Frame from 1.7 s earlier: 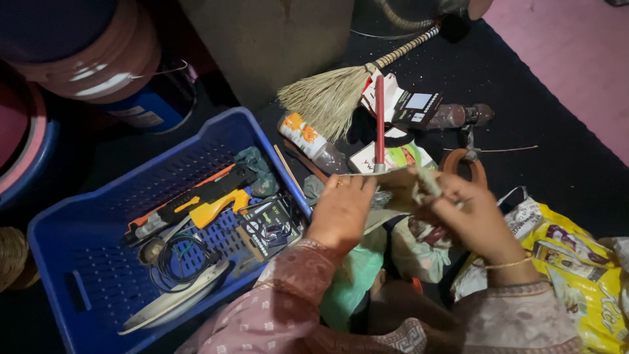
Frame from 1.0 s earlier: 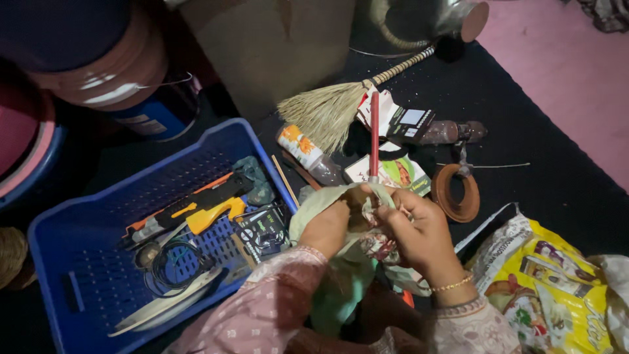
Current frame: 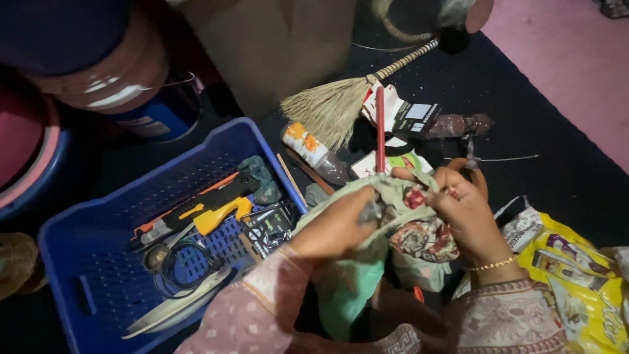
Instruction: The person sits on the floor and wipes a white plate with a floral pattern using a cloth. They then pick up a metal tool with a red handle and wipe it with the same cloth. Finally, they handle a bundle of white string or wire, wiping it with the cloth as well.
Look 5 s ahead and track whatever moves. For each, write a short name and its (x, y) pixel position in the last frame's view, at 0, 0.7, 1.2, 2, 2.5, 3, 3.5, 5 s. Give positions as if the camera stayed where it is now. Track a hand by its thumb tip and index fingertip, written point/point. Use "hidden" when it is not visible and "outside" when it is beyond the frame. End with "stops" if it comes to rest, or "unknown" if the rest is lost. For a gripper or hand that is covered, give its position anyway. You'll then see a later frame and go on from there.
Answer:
floral patterned cloth: (423, 234) (436, 234) (426, 234) (428, 233) (437, 214) (405, 189) (408, 194) (502, 226)
pale olive-green bag: (378, 206) (408, 198) (388, 200) (393, 190) (409, 178) (395, 145) (417, 159) (428, 153)
bundle of silver wire and metal hooks: (371, 211) (354, 189) (339, 185) (321, 182) (328, 184) (367, 189) (377, 186) (353, 190)
left hand: (379, 227)/(387, 194) (351, 172)/(372, 164) (329, 156)/(350, 136) (302, 181)/(355, 123) (312, 183)/(360, 128) (388, 192)/(395, 175) (396, 195)/(402, 166) (341, 165)/(356, 169)
right hand: (426, 195)/(431, 196) (453, 194)/(457, 193) (425, 188)/(419, 189) (429, 187)/(421, 163) (456, 167)/(450, 145) (400, 177)/(419, 149) (419, 176)/(431, 148) (491, 173)/(472, 149)

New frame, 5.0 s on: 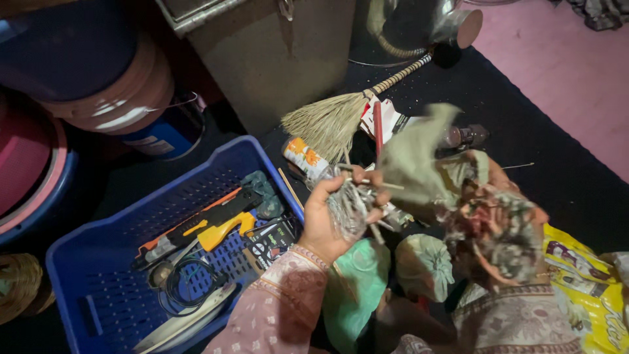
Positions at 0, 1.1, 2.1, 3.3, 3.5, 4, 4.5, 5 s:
floral patterned cloth: (496, 234) (464, 265) (464, 272) (399, 273) (405, 254) (459, 252) (452, 248) (444, 248)
pale olive-green bag: (423, 165) (406, 213) (410, 212) (360, 226) (367, 213) (398, 210) (396, 207) (396, 197)
bundle of silver wire and metal hooks: (352, 202) (332, 205) (390, 224) hidden hidden hidden hidden hidden
left hand: (339, 178)/(354, 182) (349, 191)/(360, 196) (396, 238)/(398, 227) (403, 231)/(401, 209) (402, 227)/(401, 204) (371, 198)/(382, 193) (362, 193)/(384, 192) (355, 195)/(369, 186)
right hand: (484, 183)/(465, 160) (441, 222)/(423, 199) (446, 218)/(421, 190) (386, 234)/(362, 207) (395, 212)/(369, 185) (443, 195)/(419, 168) (444, 197)/(418, 174) (448, 199)/(419, 177)

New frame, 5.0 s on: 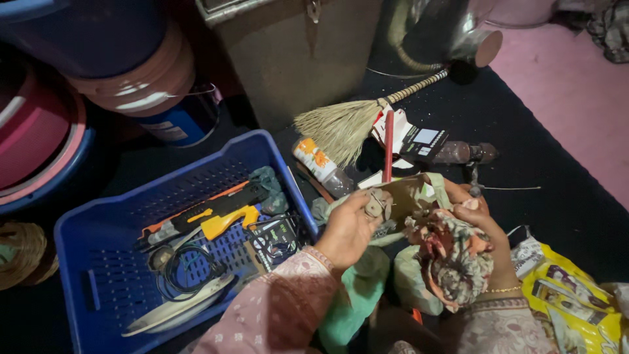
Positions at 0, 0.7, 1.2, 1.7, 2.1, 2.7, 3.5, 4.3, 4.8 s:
floral patterned cloth: (452, 256) (447, 237) (422, 212) (424, 204) (406, 200) (435, 209) (453, 237) (500, 212) (461, 235)
pale olive-green bag: (408, 202) (409, 204) (413, 180) (383, 170) (432, 178) (364, 192) (393, 208) (419, 196) (402, 213)
round metal washers: (377, 204) (376, 198) (383, 201) (390, 203) (394, 205) (399, 207) (349, 189) (340, 180) hidden
left hand: (364, 197)/(379, 189) (359, 188)/(385, 182) (370, 189)/(407, 188) (388, 199)/(400, 186) (367, 190)/(394, 178) (369, 184)/(401, 167) (332, 174)/(352, 179) (360, 201)/(376, 192) (377, 179)/(392, 176)
right hand: (461, 207)/(432, 184) (465, 194)/(440, 178) (460, 184)/(438, 184) (448, 185)/(437, 173) (399, 196)/(417, 178) (452, 195)/(432, 178) (473, 183)/(410, 187) (537, 184)/(493, 177) (491, 191)/(462, 198)

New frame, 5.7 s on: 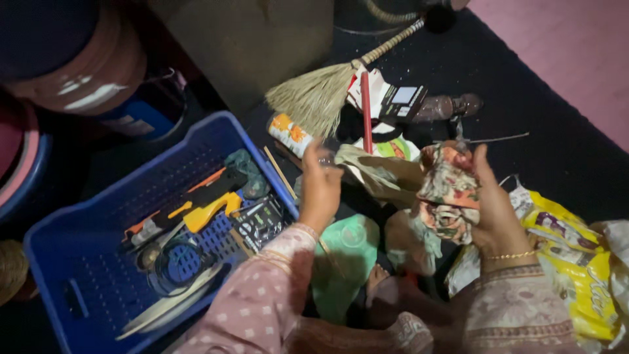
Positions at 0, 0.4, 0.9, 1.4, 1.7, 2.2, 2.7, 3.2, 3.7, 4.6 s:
floral patterned cloth: (448, 192) (469, 189) (473, 187) (414, 206) (391, 211) (397, 198) (390, 197) (411, 202) (410, 196) (423, 195)
pale olive-green bag: (385, 175) (425, 156) (425, 153) (435, 176) (433, 164) (431, 144) (364, 233) hidden hidden (356, 130)
small clear plastic bag of nails: hidden hidden (349, 211) (370, 178) (359, 192) (368, 181) (368, 169) (379, 180) (383, 176) (393, 173)
left hand: (335, 173)/(325, 147) (341, 211)/(336, 211) (350, 195)/(345, 197) (364, 158)/(367, 164) (345, 165)/(349, 170) (357, 166)/(357, 177) (371, 166)/(370, 164) (365, 176)/(358, 171) (375, 179)/(365, 155) (376, 172)/(364, 146)
right hand: (487, 145)/(441, 152) (507, 161)/(484, 155) (509, 160)/(480, 156) (421, 179)/(411, 174) (386, 188)/(384, 176) (405, 165)/(389, 166) (397, 176)/(391, 172) (410, 177)/(402, 171) (413, 168)/(408, 158) (432, 172)/(417, 169)

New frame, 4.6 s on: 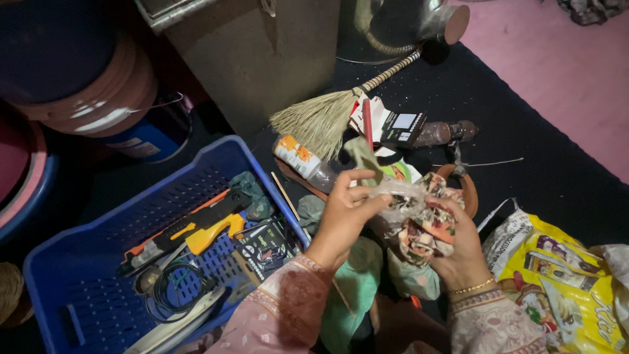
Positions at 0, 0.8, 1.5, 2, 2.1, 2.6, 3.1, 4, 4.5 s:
floral patterned cloth: (429, 221) (416, 224) (414, 229) (420, 225) (428, 228) (422, 232) (445, 245) (441, 234) (469, 226)
pale olive-green bag: (364, 159) (358, 160) (343, 170) (369, 161) (367, 161) (350, 168) (388, 211) (388, 213) (392, 201)
small clear plastic bag of nails: (400, 201) (392, 194) (391, 197) (394, 198) (397, 200) (387, 200) (340, 179) (382, 214) (397, 198)
left hand: (386, 200)/(373, 174) (400, 215)/(382, 179) (390, 203)/(373, 179) (404, 224)/(387, 172) (402, 232)/(392, 175) (391, 230)/(384, 175) (338, 176)/(346, 156) (371, 226)/(368, 218) (337, 184)/(342, 170)
right hand: (436, 199)/(422, 196) (415, 201)/(408, 197) (421, 201)/(411, 192) (425, 200)/(411, 193) (431, 202)/(416, 196) (421, 209)/(411, 199) (438, 223)/(419, 183) (439, 213)/(422, 191) (476, 209)/(458, 189)

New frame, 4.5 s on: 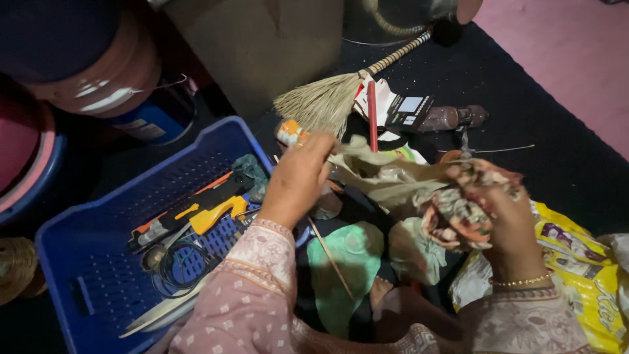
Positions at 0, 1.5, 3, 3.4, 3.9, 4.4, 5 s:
floral patterned cloth: (467, 206) (404, 219) (409, 231) (398, 218) (382, 222) (344, 240) (375, 217)
pale olive-green bag: (388, 179) (387, 173) (392, 193) (399, 195) (372, 193) (325, 206) (358, 179)
left hand: (332, 160)/(336, 146) (392, 185)/(391, 162) (385, 200)/(401, 172) (395, 180)/(401, 177) (379, 178)/(378, 172) (329, 161)/(323, 158) (341, 191)/(366, 166)
right hand: (476, 190)/(458, 168) (404, 195)/(399, 182) (408, 211)/(407, 200) (407, 202)/(409, 192) (394, 211)/(386, 192) (356, 240)/(345, 230) (380, 195)/(378, 181)

